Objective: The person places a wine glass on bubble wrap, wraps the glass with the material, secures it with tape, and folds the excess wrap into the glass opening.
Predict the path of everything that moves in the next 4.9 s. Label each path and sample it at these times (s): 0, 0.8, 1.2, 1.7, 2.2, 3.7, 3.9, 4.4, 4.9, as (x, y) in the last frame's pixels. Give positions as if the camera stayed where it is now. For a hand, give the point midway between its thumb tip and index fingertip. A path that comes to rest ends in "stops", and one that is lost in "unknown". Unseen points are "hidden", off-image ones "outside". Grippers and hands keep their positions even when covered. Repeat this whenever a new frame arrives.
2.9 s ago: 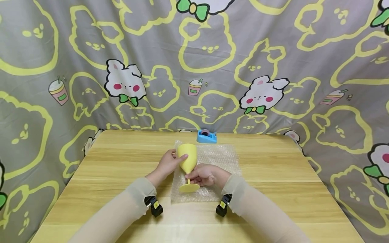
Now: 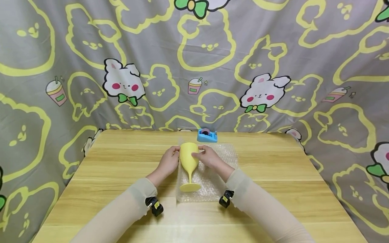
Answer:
left hand: (180, 150) (180, 151) (182, 150) (184, 150) (185, 149) (189, 150) stops

